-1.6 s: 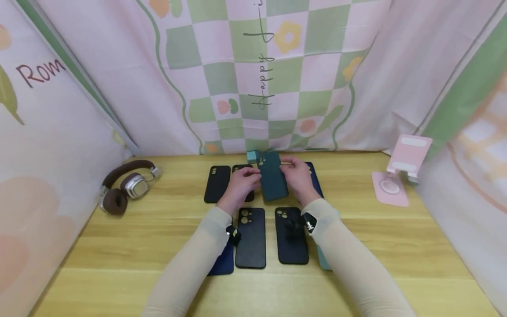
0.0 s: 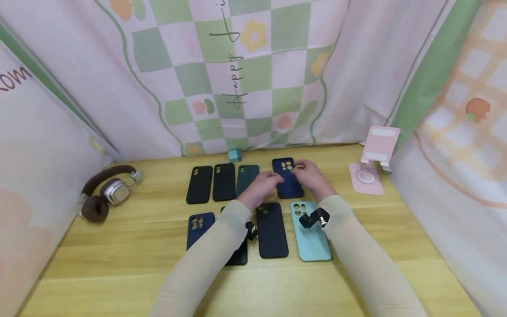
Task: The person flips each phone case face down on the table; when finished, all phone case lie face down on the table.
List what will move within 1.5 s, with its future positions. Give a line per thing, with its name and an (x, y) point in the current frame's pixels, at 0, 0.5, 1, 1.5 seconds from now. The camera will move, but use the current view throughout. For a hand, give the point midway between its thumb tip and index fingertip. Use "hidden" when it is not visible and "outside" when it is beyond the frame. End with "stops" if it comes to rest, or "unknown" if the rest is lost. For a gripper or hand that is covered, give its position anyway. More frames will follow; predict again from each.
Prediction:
navy blue phone case: (288, 178) (284, 175) (281, 172) (281, 168)
left hand: (293, 178) (288, 170) (294, 174) (287, 168)
right hand: (304, 165) (302, 159) (299, 151) (299, 151)

